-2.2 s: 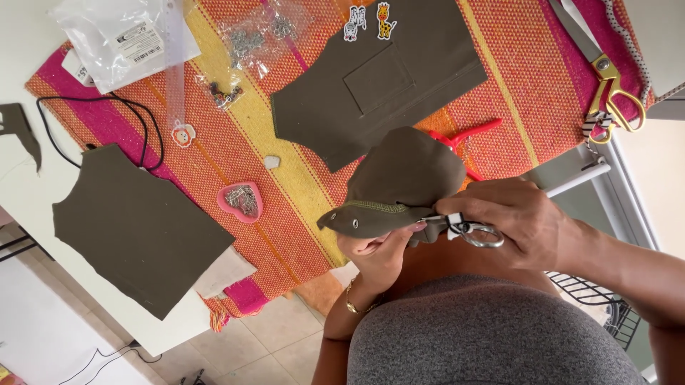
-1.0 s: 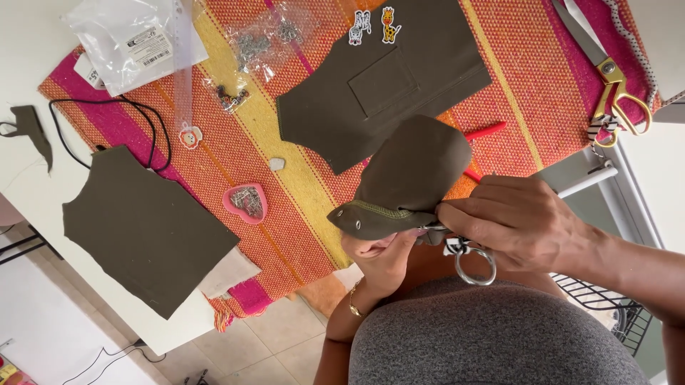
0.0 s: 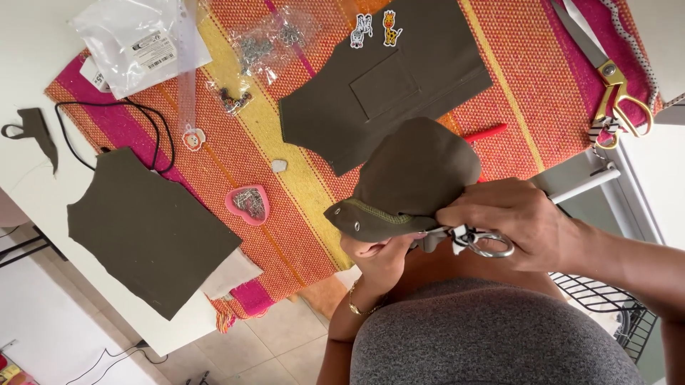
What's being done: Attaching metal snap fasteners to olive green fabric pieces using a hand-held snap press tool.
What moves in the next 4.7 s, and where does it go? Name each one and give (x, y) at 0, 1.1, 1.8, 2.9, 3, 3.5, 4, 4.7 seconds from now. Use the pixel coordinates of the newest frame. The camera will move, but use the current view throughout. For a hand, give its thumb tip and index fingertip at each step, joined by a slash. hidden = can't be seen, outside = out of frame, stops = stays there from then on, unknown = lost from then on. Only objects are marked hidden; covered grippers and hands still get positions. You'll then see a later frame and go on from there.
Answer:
olive green fabric piece with metal snaps: (407, 182) (404, 190) (407, 182) (415, 137) (422, 113) (370, 109) (372, 112) (374, 105)
small silver scissors with striped ribbon: (466, 236) (457, 234) (472, 230) (537, 117) stops
red snap press pliers: (475, 138) (475, 138) (475, 138) (475, 138) (475, 138) (415, 137) (420, 135) (442, 141)
left hand: (420, 222)/(401, 252) (417, 221)/(398, 255) (417, 225)/(390, 256) (425, 246)/(418, 236) (428, 220)/(420, 211) (424, 158)/(420, 156) (417, 154)/(414, 150) (414, 153)/(411, 145)
right hand: (481, 250)/(442, 222) (461, 237)/(437, 216) (479, 241)/(446, 216) (477, 172)/(481, 145) (479, 176)/(488, 158) (434, 187)/(434, 183) (441, 185)/(435, 180) (428, 161)/(430, 142)

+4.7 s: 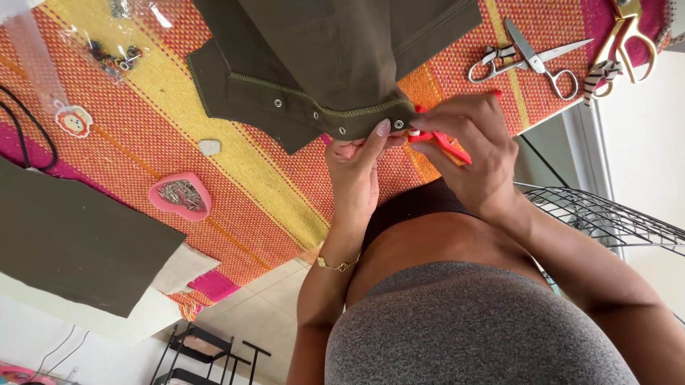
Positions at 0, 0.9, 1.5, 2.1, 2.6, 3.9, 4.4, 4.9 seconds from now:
olive green fabric piece with metal snaps: (332, 64) (327, 68) (328, 75) (326, 76) (328, 78) stops
right hand: (410, 146)/(414, 122) (397, 127)/(405, 118) (399, 121)/(405, 118) (394, 124)/(403, 117) (388, 137)/(403, 115) (398, 128)/(407, 120) (403, 128)/(411, 123) (399, 142)/(418, 118)

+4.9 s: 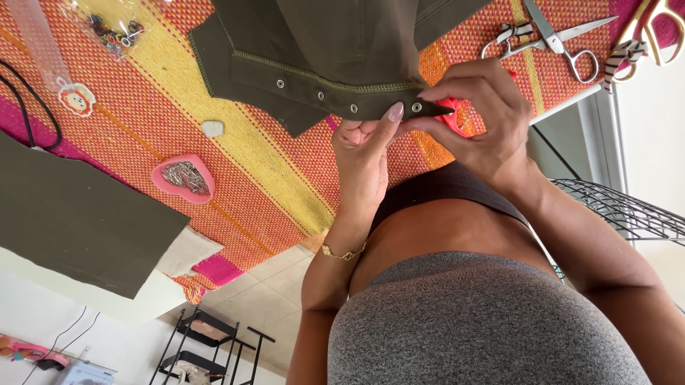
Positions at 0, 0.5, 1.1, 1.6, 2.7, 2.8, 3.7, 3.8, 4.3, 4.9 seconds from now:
olive green fabric piece with metal snaps: (339, 53) (345, 49) (342, 42) (348, 44) (354, 35) (355, 29) (373, 171) (364, 163) (366, 161) (291, 195)
red snap press pliers: (452, 110) (452, 110) (443, 138) (448, 125) (448, 110) stops
left hand: (398, 111)/(396, 98) (399, 111)/(397, 105) (414, 107)/(401, 91) (423, 105)/(408, 87) (406, 114)/(398, 100) (394, 118)/(392, 106) (343, 144)/(333, 109) (361, 123)/(350, 89) (376, 96)/(359, 84) (377, 158)/(382, 159)
right hand: (410, 120)/(431, 94) (461, 126)/(472, 81) (439, 159)/(425, 151) (440, 149)/(444, 151) (437, 105)/(423, 99) (441, 102)/(432, 98) (383, 101)/(377, 92) (378, 93)/(370, 87) (379, 87)/(369, 84) (404, 169)/(397, 163)

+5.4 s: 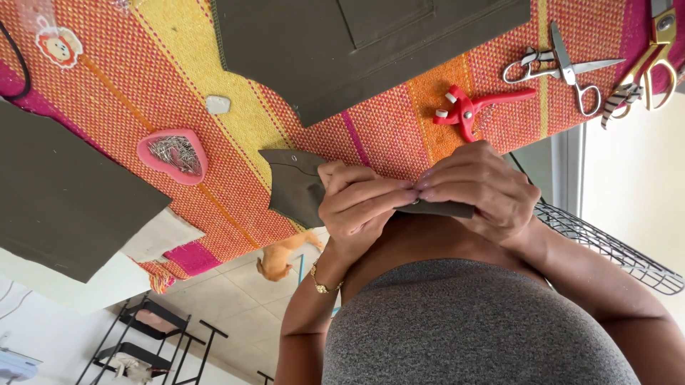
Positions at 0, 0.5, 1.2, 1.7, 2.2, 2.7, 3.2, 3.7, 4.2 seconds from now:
olive green fabric piece with metal snaps: (310, 190) (308, 194) (321, 199) (332, 200) (335, 198) (425, 228) (425, 237) (335, 206) (337, 205)
small silver scissors with striped ribbon: (566, 72) (566, 72) (566, 72) (566, 72) (566, 72) (569, 71) (582, 61) (457, 225) (463, 249)
left hand: (405, 189)/(416, 194) (411, 200)/(420, 208) (411, 211)/(420, 219) (408, 225)/(413, 219) (409, 223)/(415, 219) (415, 215)/(421, 222) (418, 223)/(422, 228) (415, 232)/(418, 237) (422, 239)/(421, 242)
right hand: (441, 208)/(425, 195) (454, 227)/(425, 210) (447, 239)/(429, 238) (430, 239)/(414, 241) (439, 275)/(417, 247) (563, 64)/(580, 58) (583, 91)/(570, 79) (459, 237)/(451, 217) (479, 255)/(453, 236)

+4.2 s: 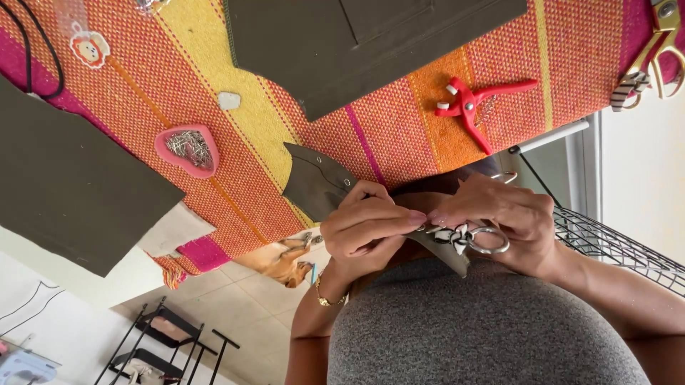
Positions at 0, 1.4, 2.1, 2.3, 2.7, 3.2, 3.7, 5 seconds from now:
olive green fabric piece with metal snaps: (334, 187) (345, 193) (346, 193) (346, 193) (345, 193) (345, 196) (349, 196) (363, 215)
small silver scissors with striped ribbon: (460, 234) (463, 253) (465, 253) (464, 252) (460, 242) (456, 246) (457, 245) (463, 254)
left hand: (416, 221)/(414, 221) (417, 229)/(422, 232) (418, 234)/(422, 236) (419, 233)/(422, 235) (419, 231)/(422, 237) (421, 241)/(414, 234) (421, 252)/(417, 250) (420, 257)/(419, 255)
right hand: (472, 234)/(448, 218) (463, 249)/(440, 233) (465, 254)/(442, 235) (460, 250)/(440, 235) (451, 238)/(444, 236) (468, 239)/(449, 238) (456, 237)/(445, 238) (458, 251)/(456, 242)

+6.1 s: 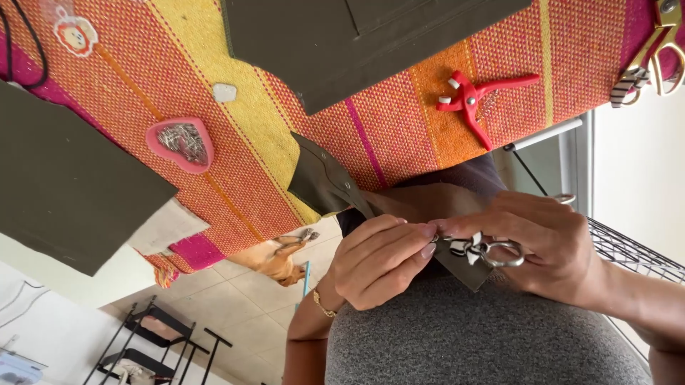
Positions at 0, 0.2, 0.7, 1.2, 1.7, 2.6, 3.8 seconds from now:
olive green fabric piece with metal snaps: (380, 203) (383, 205) (377, 207) (376, 208) (382, 208) (396, 205) (419, 214)
small silver scissors with striped ribbon: (476, 249) (473, 253) (484, 255) (479, 251) (471, 244) (487, 252) (574, 53)
left hand: (433, 242)/(428, 248) (438, 246)/(433, 252) (437, 253)/(427, 262) (429, 258)/(436, 259) (438, 256)/(435, 264) (443, 262)/(441, 256) (431, 257)/(422, 257)
right hand: (488, 237)/(457, 228) (475, 240)/(455, 231) (490, 247)/(458, 236) (489, 243)/(458, 234) (477, 245)/(448, 242) (505, 254)/(466, 242) (599, 54)/(581, 31)

